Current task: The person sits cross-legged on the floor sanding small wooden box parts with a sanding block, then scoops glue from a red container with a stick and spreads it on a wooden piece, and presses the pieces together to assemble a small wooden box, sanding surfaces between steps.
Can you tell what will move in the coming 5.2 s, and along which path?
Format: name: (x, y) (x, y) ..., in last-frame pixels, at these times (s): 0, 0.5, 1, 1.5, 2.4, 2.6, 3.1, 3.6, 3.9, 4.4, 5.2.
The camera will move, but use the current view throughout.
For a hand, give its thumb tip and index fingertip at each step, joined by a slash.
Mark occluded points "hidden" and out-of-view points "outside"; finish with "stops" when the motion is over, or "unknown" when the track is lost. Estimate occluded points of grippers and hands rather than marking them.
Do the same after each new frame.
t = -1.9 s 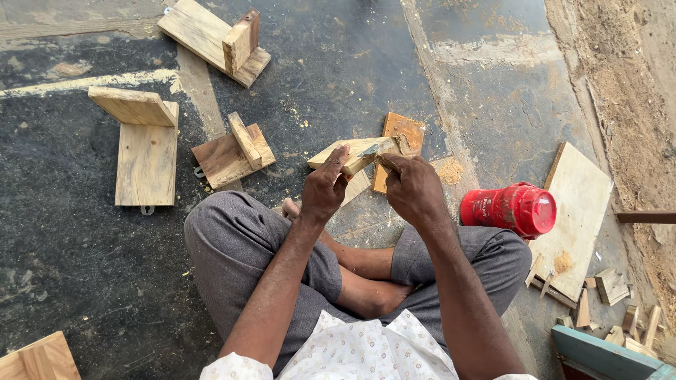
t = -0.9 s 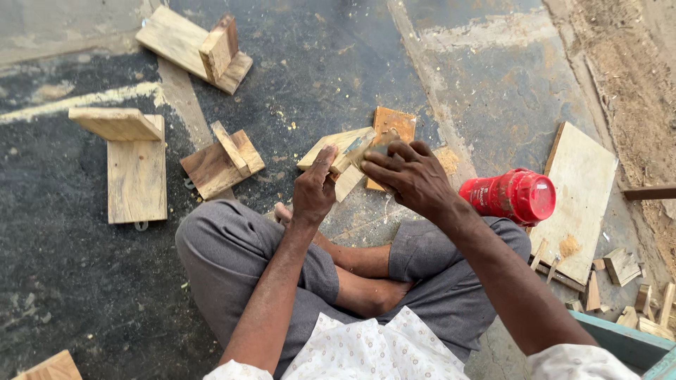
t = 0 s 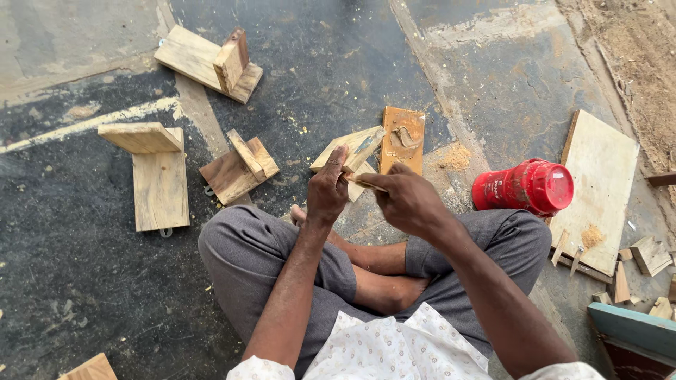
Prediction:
pale L-shaped wooden bracket: (354, 155) (361, 177) (330, 161) stops
flat dark putty scraper: (365, 183) (401, 213) (360, 173) (373, 173) (419, 137) (404, 181) (404, 166) (398, 179) (417, 167) (400, 217) (351, 162)
orange board with putty: (401, 144) (401, 144) (401, 144) (401, 144) (401, 144) (401, 144) (401, 144) (392, 166) (385, 204) stops
left hand: (346, 171)/(344, 146) (371, 145)/(369, 124) (341, 115)/(338, 117) (348, 112)/(330, 126) (348, 108)/(330, 129) (348, 112)/(326, 133) (346, 113)/(323, 136) (348, 113)/(333, 126) (348, 113)/(329, 130) (344, 110)/(327, 128) (350, 105)/(326, 124)
right hand: (382, 189)/(367, 175) (400, 210)/(396, 201) (375, 185)/(350, 174) (392, 182)/(370, 173) (422, 155)/(411, 141) (417, 180)/(406, 169) (418, 170)/(402, 169) (410, 185)/(393, 184) (423, 177)/(411, 177) (413, 213)/(396, 210) (364, 178)/(350, 163)

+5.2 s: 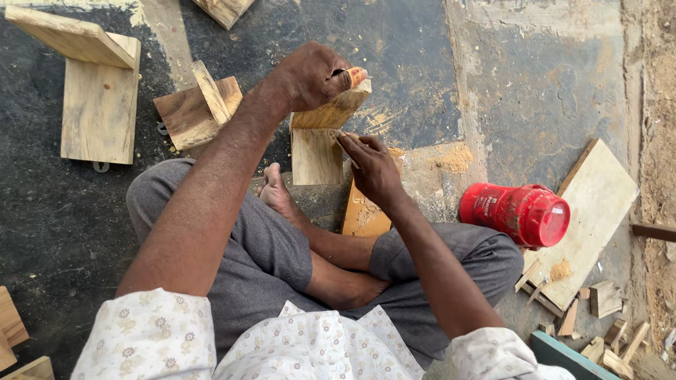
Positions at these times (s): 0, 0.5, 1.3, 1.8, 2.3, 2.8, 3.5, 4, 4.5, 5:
pale L-shaped wooden bracket: (320, 129) (318, 128) (319, 132) (326, 126) (323, 127) (321, 127) (320, 123) (322, 124) (340, 133) (335, 134)
flat dark putty scraper: (344, 138) (355, 139) (342, 129) (364, 171) (355, 171) (356, 174) (329, 140) (349, 165) (364, 133) (354, 130)
left hand: (361, 73)/(326, 87) (362, 73)/(328, 88) (373, 83)/(352, 97) (367, 76)/(347, 93) (368, 72)/(341, 86) (363, 71)/(337, 85) (374, 71)/(345, 86) (375, 70)/(350, 85) (353, 68)/(356, 51) (348, 82)/(357, 51)
right hand: (354, 160)/(343, 140) (368, 152)/(356, 140) (349, 137)/(331, 125) (365, 181)/(346, 171) (364, 195)/(341, 185) (362, 196)/(344, 187) (342, 156)/(324, 144) (352, 161)/(337, 158) (367, 139)/(364, 135) (343, 143)/(336, 140)

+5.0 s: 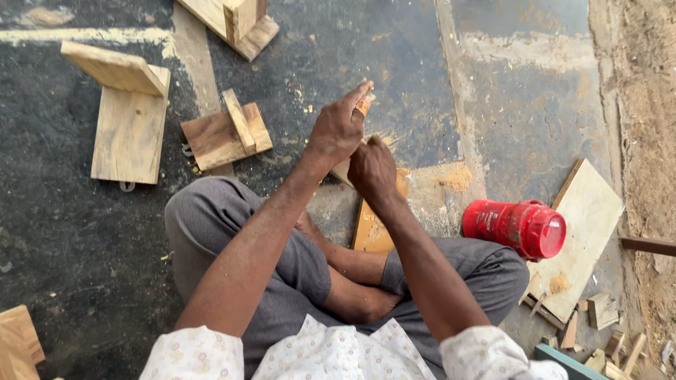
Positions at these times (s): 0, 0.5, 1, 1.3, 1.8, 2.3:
flat dark putty scraper: (361, 152) (353, 149) (344, 146) (341, 153) (386, 160) (360, 162)
left hand: (358, 110)/(365, 83) (368, 110)/(373, 84) (368, 96)/(371, 84) (371, 99)/(372, 87) (367, 91)/(372, 82) (369, 99)/(375, 88)
right hand: (351, 164)/(344, 162) (362, 161)/(351, 154) (358, 149)/(337, 148) (356, 156)/(339, 158) (395, 171)/(383, 159) (356, 179)/(352, 176)

